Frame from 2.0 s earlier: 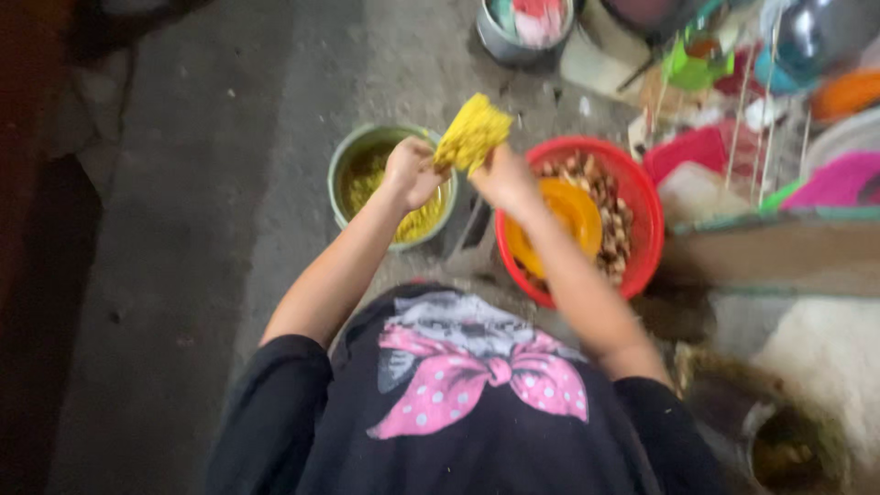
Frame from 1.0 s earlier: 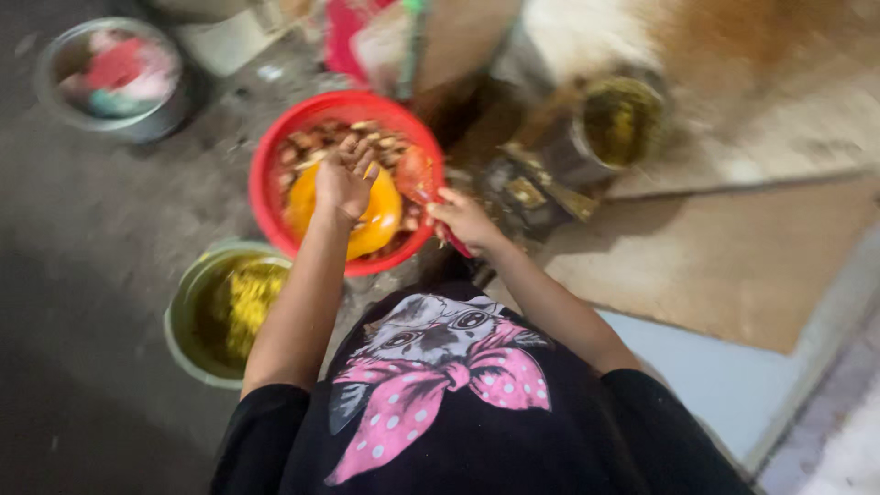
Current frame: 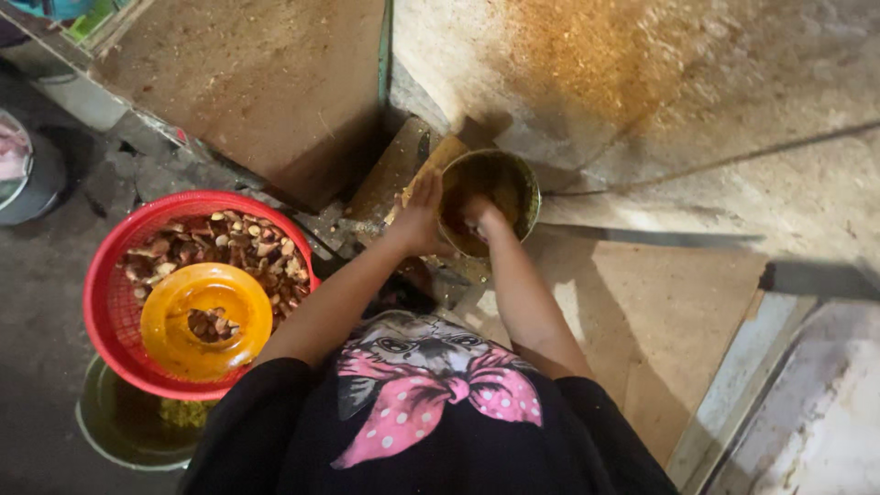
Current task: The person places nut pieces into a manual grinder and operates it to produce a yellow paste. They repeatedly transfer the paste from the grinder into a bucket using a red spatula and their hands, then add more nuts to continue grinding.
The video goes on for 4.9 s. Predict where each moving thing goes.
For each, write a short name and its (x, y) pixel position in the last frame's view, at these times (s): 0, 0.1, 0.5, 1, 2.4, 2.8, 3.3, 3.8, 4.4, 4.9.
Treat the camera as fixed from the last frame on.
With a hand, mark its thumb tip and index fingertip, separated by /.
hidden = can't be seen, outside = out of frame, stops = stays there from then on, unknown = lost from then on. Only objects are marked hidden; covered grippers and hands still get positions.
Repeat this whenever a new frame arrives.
left hand: (453, 258)/(436, 172) (451, 257)/(440, 171) (458, 264)/(435, 172) (458, 259)/(436, 166) (459, 260)/(438, 165) (457, 261)/(439, 167) (461, 257)/(437, 169) (413, 201)/(406, 185) (83, 359)/(99, 331) outside/(60, 480)
right hand: (453, 213)/(450, 212) (446, 205)/(444, 201) (434, 206)/(429, 199) (480, 230)/(471, 208) (472, 239)/(481, 224) (481, 235)/(489, 222) (506, 226)/(510, 208) (480, 233)/(478, 210) (112, 386)/(98, 361) (45, 405)/outside

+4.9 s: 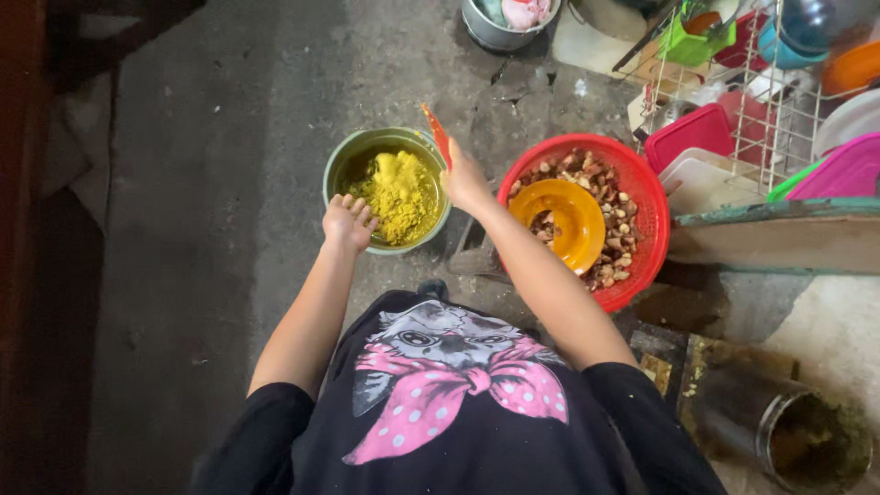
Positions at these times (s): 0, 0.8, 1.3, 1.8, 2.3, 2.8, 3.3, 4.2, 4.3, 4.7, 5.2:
red plastic spatula: (439, 138) (745, 305) outside (829, 459) hidden hidden hidden (872, 488) (879, 493) hidden hidden
left hand: (338, 195)/(351, 193) (682, 292)/(684, 314) (796, 468)/(835, 389) (781, 474)/(865, 416) (796, 487)/(859, 411) (801, 487)/(865, 409) (793, 482)/(859, 405) (879, 396)/(829, 343) (863, 379)/(810, 339) (791, 330)/(772, 344) (522, 182)/(554, 189)
right hand: (447, 168)/(450, 132) (732, 332)/(726, 323) outside (801, 439)/(799, 443) (786, 458)/(786, 454) (758, 442)/(752, 442) (796, 456)/(795, 464) outside/(865, 494) outside (864, 455)/(847, 441) (644, 259)/(641, 257)

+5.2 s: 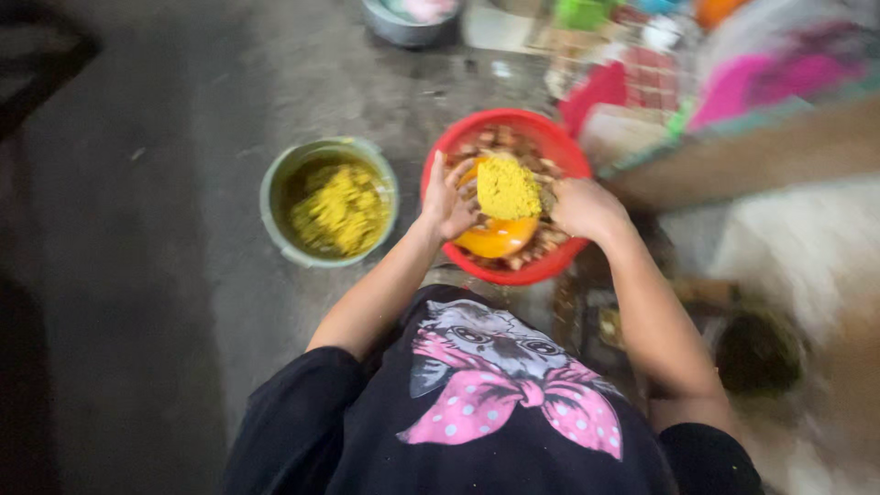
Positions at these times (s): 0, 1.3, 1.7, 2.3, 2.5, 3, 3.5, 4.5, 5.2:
red plastic spatula: hidden (530, 199) (809, 404) (776, 424) (766, 414) hidden hidden hidden hidden
left hand: (435, 155)/(473, 160) (454, 132)/(485, 149) (685, 304)/(669, 257) (701, 383)/(740, 316) (697, 382)/(736, 313) (706, 389)/(747, 319) (718, 390)/(761, 316) (729, 385)/(755, 308) (685, 273)/(661, 240)
right hand: (555, 205)/(555, 206) (542, 222)/(536, 217) (784, 417)/(798, 408) (741, 395)/(738, 397) (725, 392)/(724, 394) (650, 384)/(646, 380) (656, 332)/(647, 334) (737, 329)/(714, 345) (698, 329)/(710, 343)

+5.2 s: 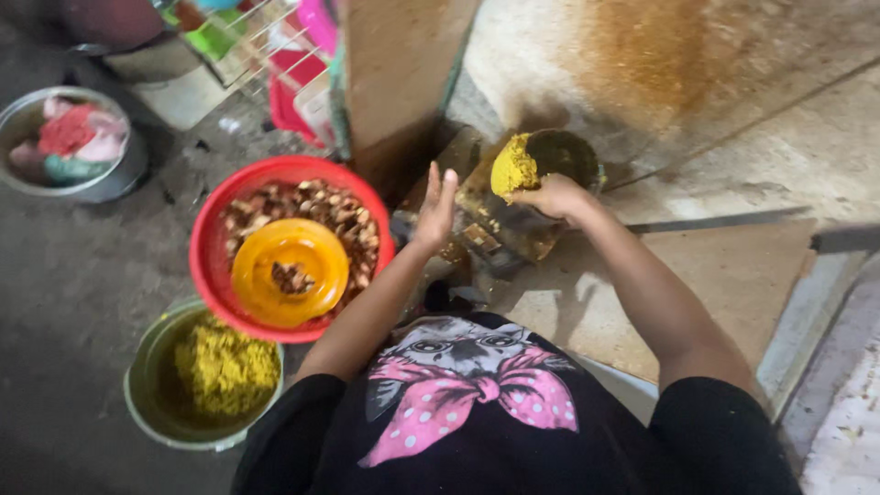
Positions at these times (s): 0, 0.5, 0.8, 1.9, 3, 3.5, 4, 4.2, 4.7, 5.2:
red plastic spatula: hidden hidden (112, 335) (650, 180) (615, 179) hidden hidden hidden hidden hidden
left hand: (455, 179)/(430, 164) (128, 336)/(173, 295) outside/(96, 456) (407, 164)/(435, 167) (579, 219)/(571, 173) (562, 203)/(571, 179) (568, 205)/(570, 178) (567, 203)/(571, 175) (563, 209)/(571, 171) (567, 210)/(577, 166)
right hand: (511, 199)/(532, 195) (229, 315)/(225, 278) (148, 342)/(135, 319) (646, 205)/(645, 186) (588, 193)/(590, 192) (574, 212)/(572, 205) (539, 185)/(538, 192) (554, 177)/(547, 184) (568, 181)/(568, 184) (555, 176)/(554, 180)

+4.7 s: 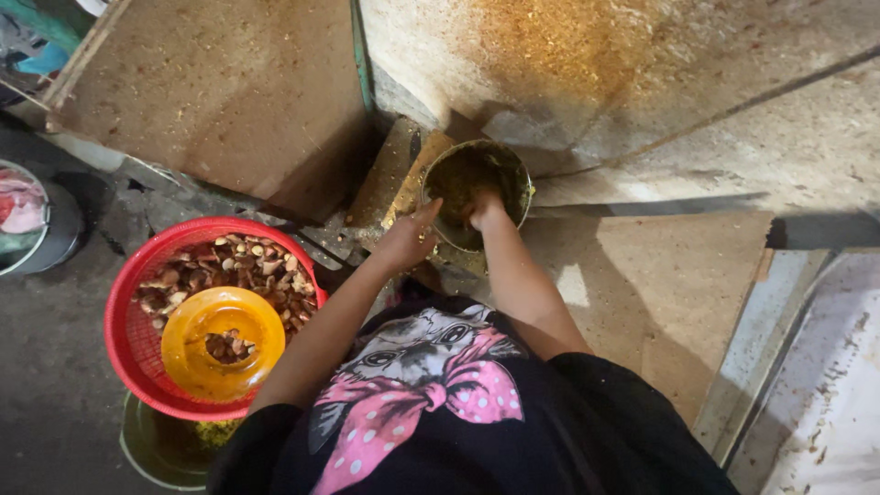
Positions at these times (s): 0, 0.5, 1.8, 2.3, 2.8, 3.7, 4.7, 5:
red plastic spatula: hidden hidden hidden hidden (6, 462) (525, 249) hidden hidden
left hand: (434, 242)/(437, 199) (435, 245)/(437, 197) (376, 245)/(372, 223) (148, 409)/(138, 375) outside/(53, 494) (275, 265)/(294, 238) (449, 220)/(445, 194) (448, 220)/(442, 190)
right hand: (466, 189)/(466, 191) (452, 184)/(452, 188) (464, 209)/(474, 207) (124, 407)/(131, 403) (64, 457)/(11, 441) (520, 267)/(519, 257) (500, 224)/(508, 216) (455, 231)/(465, 225)

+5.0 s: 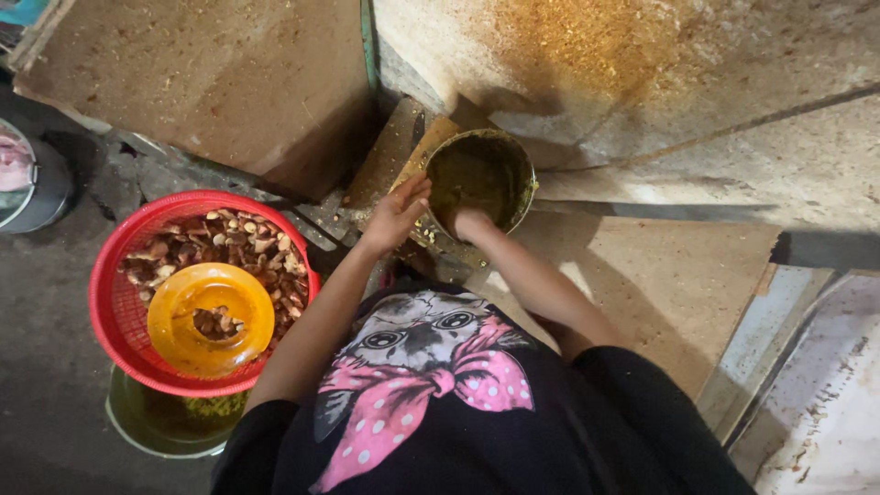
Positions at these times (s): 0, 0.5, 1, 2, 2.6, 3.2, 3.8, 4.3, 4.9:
red plastic spatula: hidden hidden hidden (493, 165) (70, 352) outside outside (190, 241) (193, 236)
orange plastic bowl: (210, 320) (210, 320) (210, 320) (210, 320) (210, 320) (210, 320) (210, 320) (210, 320) (168, 287)
left hand: (425, 201)/(421, 171) (421, 195)/(421, 175) (374, 179)/(381, 166) (322, 195)/(337, 188) (40, 350)/(53, 349) outside (10, 408)/(22, 394) (43, 422)/(62, 401) (69, 377)/(89, 361)
right hand: (436, 212)/(447, 208) (461, 184)/(465, 180) (439, 201)/(444, 192) (494, 181)/(489, 184) (107, 354)/(104, 345) outside (38, 404)/(13, 388) (201, 261)/(203, 234) (209, 281)/(210, 271)

